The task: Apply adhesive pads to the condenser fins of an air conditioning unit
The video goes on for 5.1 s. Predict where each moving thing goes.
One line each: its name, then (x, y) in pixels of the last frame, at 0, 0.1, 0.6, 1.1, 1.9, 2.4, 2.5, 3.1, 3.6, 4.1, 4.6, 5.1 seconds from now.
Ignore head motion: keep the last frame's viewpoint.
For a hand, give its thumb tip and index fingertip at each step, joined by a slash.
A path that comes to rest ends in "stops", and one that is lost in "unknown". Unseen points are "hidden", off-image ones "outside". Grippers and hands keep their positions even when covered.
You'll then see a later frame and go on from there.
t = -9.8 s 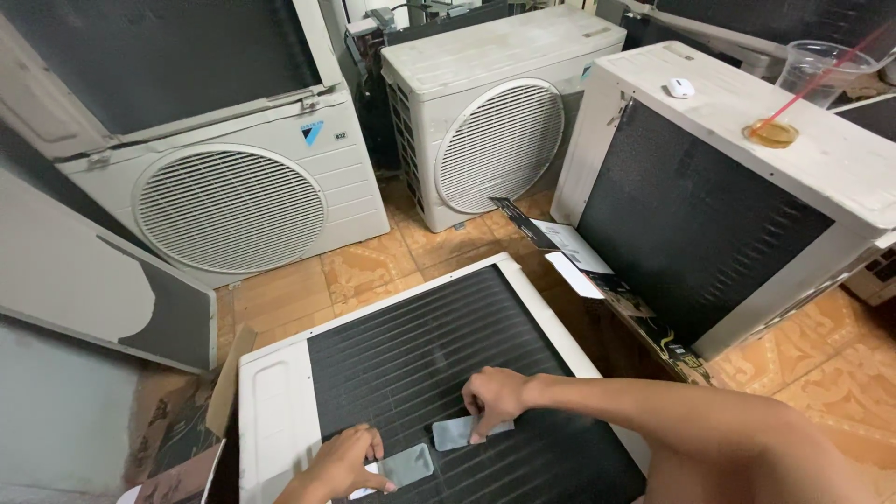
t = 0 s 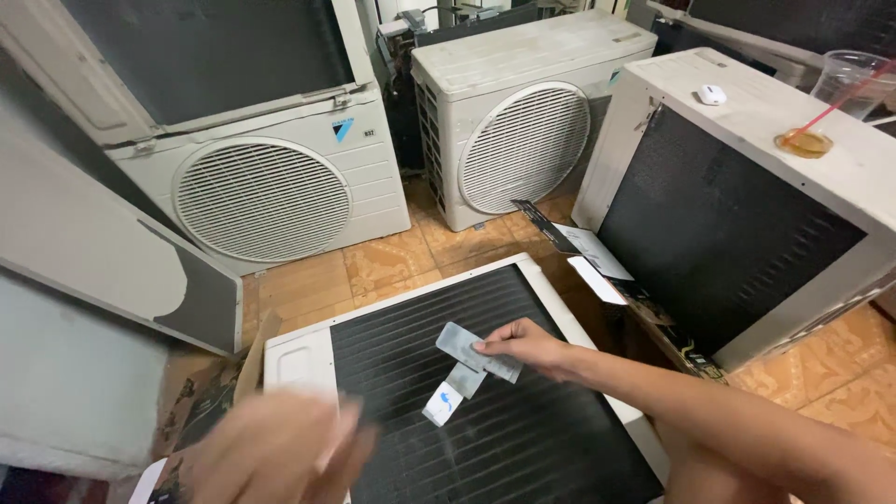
grey strip with white and blue label: (454, 393) (454, 393) (428, 406) (398, 419) (407, 430) (410, 433) stops
plain grey rounded strip: (479, 353) (475, 355) (459, 371) (494, 393) (475, 407) stops
left hand: (384, 408)/(363, 378) (407, 412)/(383, 368) (428, 431)/(427, 391) (411, 430)/(408, 400) (420, 440)/(417, 414) (422, 443)/(421, 415) (421, 443)/(422, 415) (422, 443)/(421, 413) (422, 444)/(421, 415) (421, 445)/(420, 415) (423, 447)/(420, 419) (425, 452)/(421, 417)
right hand: (480, 350)/(481, 358) (476, 353)/(477, 364) (465, 368)/(463, 377) (490, 402)/(496, 381) (476, 425)/(472, 395) (474, 428)/(470, 397) (473, 427)/(469, 397) (474, 430)/(469, 398) stops

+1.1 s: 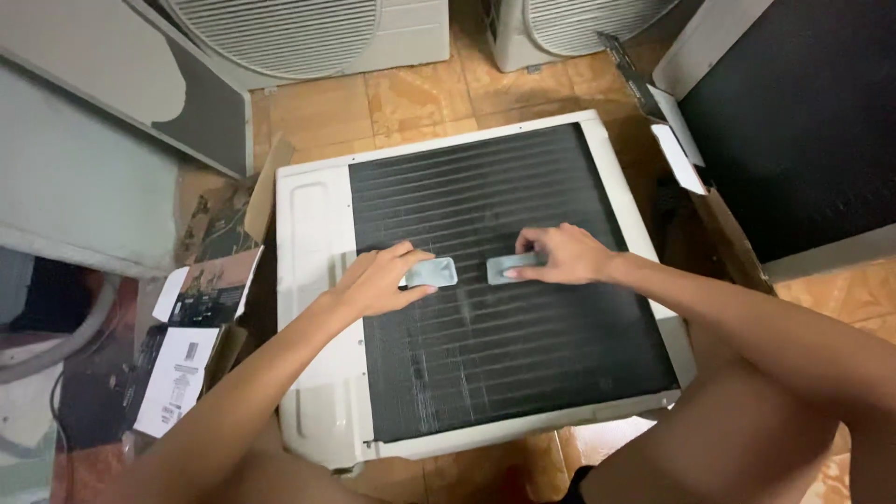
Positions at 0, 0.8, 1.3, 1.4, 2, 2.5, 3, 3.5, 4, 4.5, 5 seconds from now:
grey strip with white and blue label: (417, 274) (425, 286) (428, 290) (428, 289) (428, 291) (430, 293) (429, 291) (431, 292) (435, 291) (437, 293) (423, 275)
plain grey rounded strip: (524, 266) (501, 276) (497, 281) (496, 279) (494, 280) (492, 281) (492, 281) (494, 282) (496, 280) (506, 281) (513, 283)
left hand: (429, 287)/(429, 257) (437, 298)/(436, 273) (438, 301)/(440, 274) (437, 301)/(441, 274) (438, 301)/(441, 272) (438, 302)/(440, 273) (438, 302)/(439, 274) (440, 305)/(439, 277) (441, 309)/(440, 276) (441, 305)/(442, 277) (434, 292)/(429, 262)
right hand: (516, 274)/(525, 254) (497, 293)/(497, 263) (494, 296)/(495, 265) (493, 295)/(494, 265) (494, 297)/(494, 265) (492, 299)/(493, 266) (492, 299)/(492, 267) (493, 301)/(491, 268) (496, 302)/(488, 267) (500, 301)/(501, 268) (508, 303)/(505, 267)

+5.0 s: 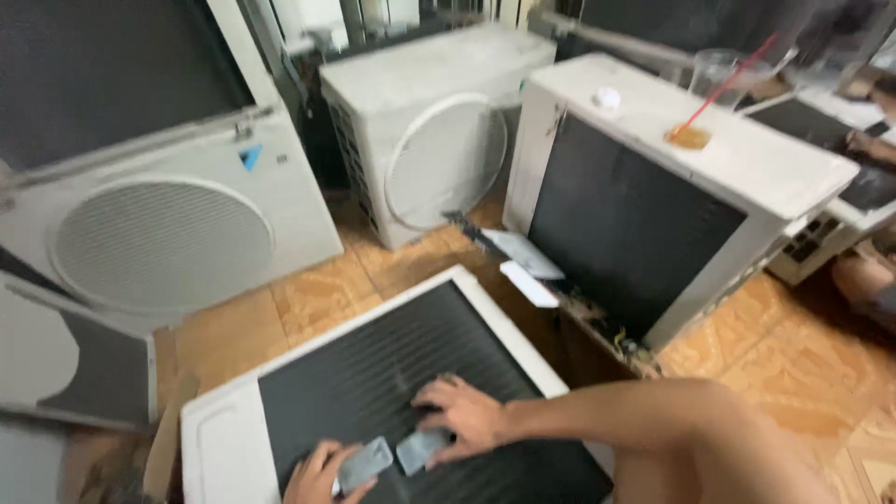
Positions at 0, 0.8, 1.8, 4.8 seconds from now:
grey strip with white and blue label: (356, 469) (337, 451) stops
plain grey rounded strip: (430, 445) (439, 410) stops
left hand: (372, 484)/(359, 452) outside/(435, 482) outside/(406, 494) unknown
right hand: (435, 468)/(424, 431) (440, 426)/(431, 393) (432, 433)/(418, 387) (427, 424)/(436, 408)

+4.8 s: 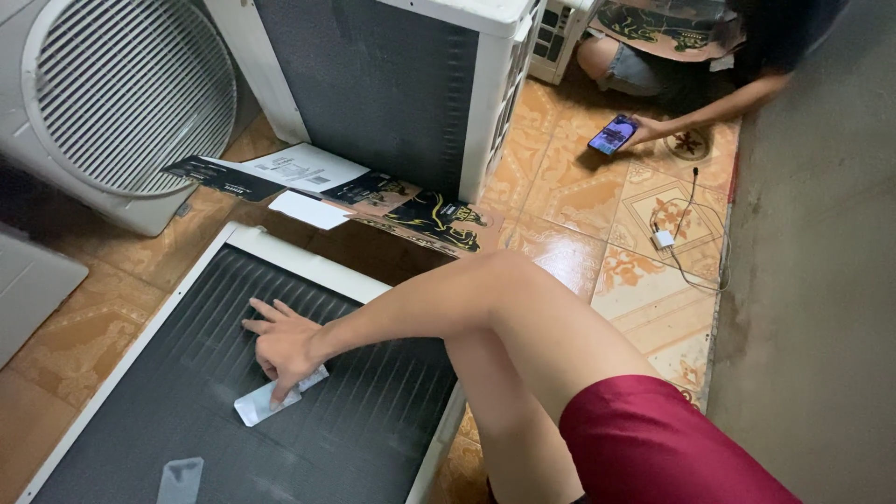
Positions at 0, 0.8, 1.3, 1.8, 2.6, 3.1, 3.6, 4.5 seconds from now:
grey strip with white and blue label: (178, 491) hidden hidden outside outside outside outside (230, 503)
plain grey rounded strip: (280, 393) (211, 416) (258, 411) (260, 423) (255, 417) (251, 449) stops
right hand: (274, 407)/(280, 381) (230, 399)/(205, 399) (274, 429)/(245, 407) (282, 428)/(248, 416) (279, 423)/(254, 405) (275, 447)/(252, 433) stops

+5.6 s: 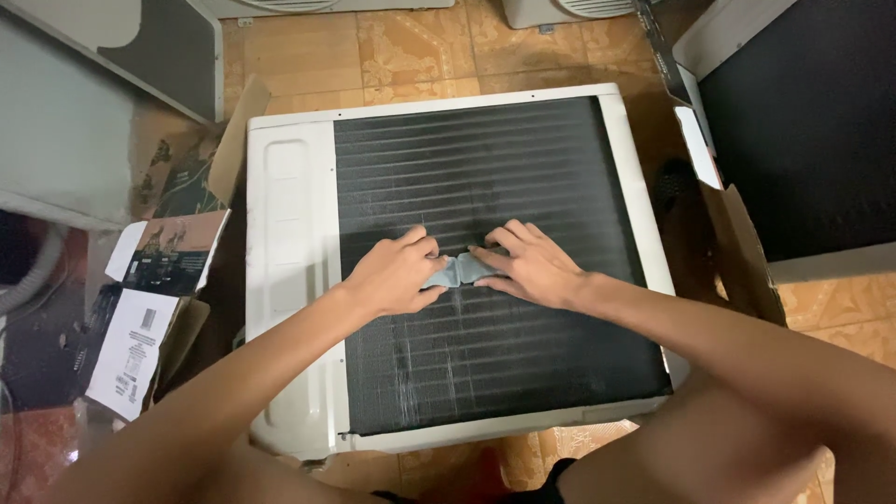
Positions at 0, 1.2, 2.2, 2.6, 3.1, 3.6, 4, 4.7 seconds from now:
grey strip with white and blue label: (427, 273) (429, 275) (427, 275) (429, 274) (430, 252) (438, 275) (439, 283) (441, 295)
plain grey rounded strip: (489, 266) (489, 258) (489, 269) (496, 262) (511, 249) (519, 260) (517, 271) (507, 285)
left hand: (439, 286)/(440, 261) (440, 288)/(440, 262) (438, 287)/(438, 261) (439, 287)/(440, 261) (437, 268)/(449, 241) (448, 290)/(458, 268) (453, 297)/(461, 277) (456, 304)/(457, 283)
right hand: (480, 280)/(479, 253) (478, 274)/(479, 245) (478, 285)/(479, 256) (487, 278)/(487, 249) (499, 267)/(498, 238) (506, 278)/(509, 248) (504, 288)/(506, 259) (495, 298)/(504, 274)

